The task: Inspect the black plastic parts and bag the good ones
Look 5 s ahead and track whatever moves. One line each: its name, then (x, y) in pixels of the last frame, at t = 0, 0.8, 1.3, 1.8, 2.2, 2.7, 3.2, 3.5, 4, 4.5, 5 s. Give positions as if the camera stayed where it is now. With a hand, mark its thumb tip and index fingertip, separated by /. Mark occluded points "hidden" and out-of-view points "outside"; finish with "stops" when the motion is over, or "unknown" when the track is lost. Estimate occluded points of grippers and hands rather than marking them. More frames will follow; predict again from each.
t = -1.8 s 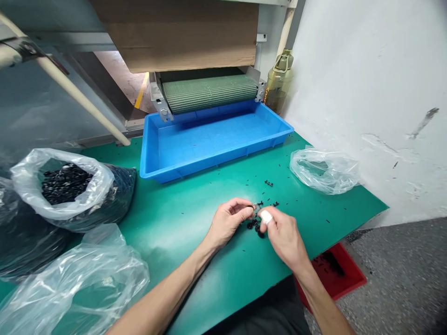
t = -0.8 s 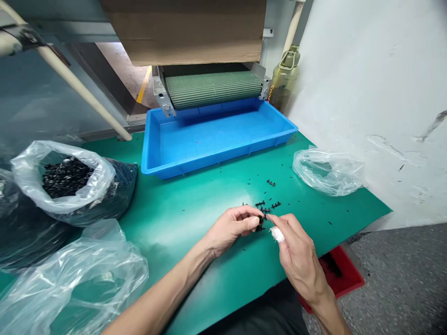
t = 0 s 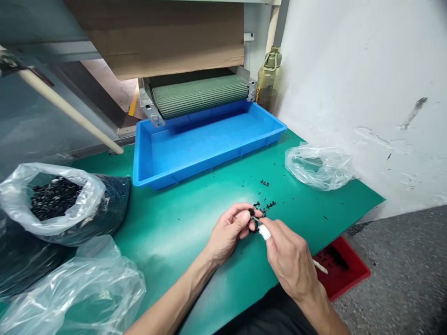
white-handled trimming knife: (316, 264) (311, 264) (308, 264) (311, 263) (314, 261) (318, 259) (313, 261) (304, 258) (310, 258) (317, 258) (309, 254)
handful of small black plastic parts: (251, 215) (233, 208) (243, 215) (254, 222) (255, 221) (252, 219) (242, 211) (234, 206) (251, 221) (250, 219) (230, 208)
left hand: (251, 213)/(252, 209) (242, 206)/(238, 205) (237, 203)/(238, 208) (255, 218)/(258, 220) (255, 218)/(260, 216) (258, 221)/(257, 216) (247, 212)/(247, 205) (236, 204)/(234, 201) (251, 219)/(254, 215) (254, 219)/(254, 214) (242, 208)/(239, 206)
right hand: (270, 231)/(258, 219) (271, 224)/(261, 226) (266, 230)/(254, 224) (269, 227)/(255, 218) (272, 226)/(256, 216) (270, 228)/(260, 220) (273, 221)/(262, 216) (261, 231)/(251, 225) (269, 228)/(252, 215) (270, 229)/(259, 220) (272, 223)/(259, 221)

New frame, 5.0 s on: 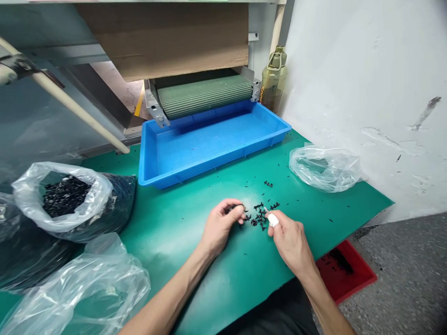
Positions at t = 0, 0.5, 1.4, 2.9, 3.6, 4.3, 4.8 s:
white-handled trimming knife: (314, 256) (307, 252) (305, 242) (308, 261) (340, 243) hidden hidden
handful of small black plastic parts: (234, 208) (237, 213) (248, 212) (243, 215) (237, 207) (198, 232) hidden
left hand: (246, 209)/(243, 206) (240, 204)/(241, 207) (251, 212)/(244, 211) (257, 219)/(253, 214) (231, 199)/(238, 199) (192, 219)/(196, 220) outside/(17, 172)
right hand: (276, 225)/(263, 222) (264, 222)/(254, 218) (268, 226)/(255, 211) (270, 225)/(259, 229) (299, 219)/(290, 209) (295, 221)/(289, 212) unknown

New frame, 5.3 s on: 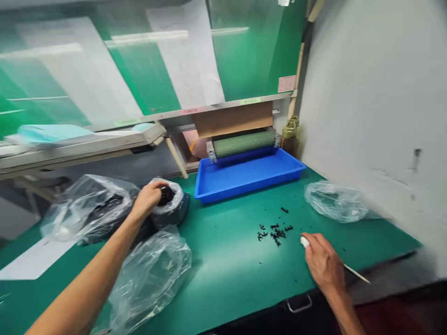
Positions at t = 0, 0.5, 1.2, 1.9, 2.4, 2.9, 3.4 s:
white-handled trimming knife: (348, 268) outside outside outside outside outside (329, 239)
bunch of black plastic sprue scraps: (276, 233) (276, 233) (276, 233) (416, 269) outside hidden hidden
left hand: (161, 187)/(170, 186) (274, 229)/(270, 221) (285, 196)/(284, 193) (432, 278)/(435, 276) outside outside (222, 290)/(230, 280)
right hand: (311, 246)/(303, 237) (353, 272)/(339, 256) outside outside outside outside (307, 243)/(293, 243)

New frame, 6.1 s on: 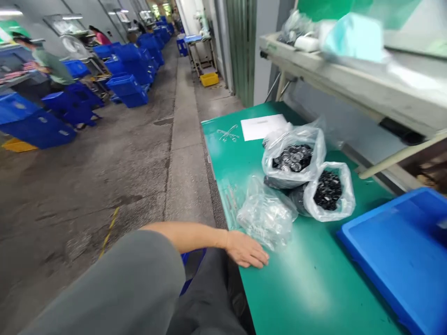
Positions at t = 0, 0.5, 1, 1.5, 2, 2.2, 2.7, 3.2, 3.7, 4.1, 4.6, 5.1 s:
clear bag of round black parts: (293, 160) (293, 160) (293, 160) (293, 160) (274, 142) (274, 145) (274, 144) (274, 160) (270, 155) (271, 150) (270, 144) (270, 143)
left hand: (258, 279)/(259, 275) (252, 250)/(265, 261) (273, 116)/(285, 122) (304, 107)/(305, 118) (281, 92)/(281, 97) (273, 94)/(277, 102) (279, 93)/(276, 101) (244, 127)/(269, 117) (257, 148)/(279, 143) (250, 106)/(272, 104) (259, 97)/(264, 108) (254, 114)/(276, 105)

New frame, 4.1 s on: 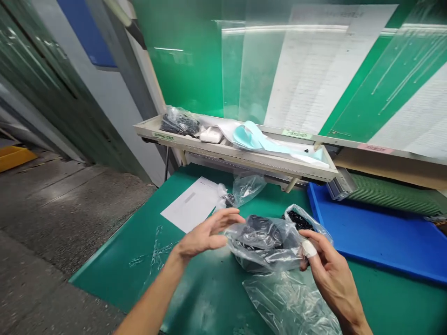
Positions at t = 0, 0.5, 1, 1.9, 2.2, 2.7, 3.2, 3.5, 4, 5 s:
clear bag of round black parts: (261, 244) (262, 245) (259, 243) (255, 249) (254, 249) (256, 249) (255, 249) (255, 250) (245, 250) (253, 259)
left hand: (238, 243)/(245, 214) (231, 219)/(241, 222) (235, 238)/(242, 207) (244, 225)/(248, 221) (235, 228)/(238, 222) (236, 230)/(237, 226) unknown
right hand: (302, 245)/(295, 234) (324, 253)/(312, 245) (313, 273)/(309, 257) (315, 266)/(316, 279) (303, 262)/(303, 260) (295, 254)/(292, 247) (285, 245)/(285, 239) (281, 246)/(279, 241) (284, 246)/(280, 251) (283, 298)/(279, 305)

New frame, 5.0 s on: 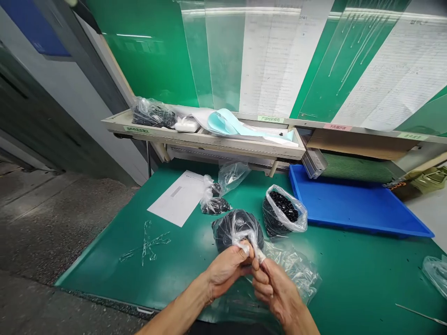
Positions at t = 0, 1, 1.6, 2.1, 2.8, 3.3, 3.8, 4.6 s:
clear bag of round black parts: (237, 236) (235, 230) (237, 237) (236, 236) (238, 234) (236, 234) (238, 241) (250, 238)
left hand: (252, 247)/(250, 259) (250, 243)/(247, 257) (244, 240)/(241, 244) (243, 245)/(247, 237) (236, 242)/(240, 242) (242, 241)/(240, 253) (229, 246)/(221, 260) (262, 236)/(259, 247)
right hand: (258, 258)/(257, 266) (247, 240)/(246, 242) (244, 247)/(236, 247) (250, 246)/(238, 240) (242, 242)/(242, 250) (252, 235)/(245, 237) (260, 231)/(259, 237) (257, 243)/(251, 254)

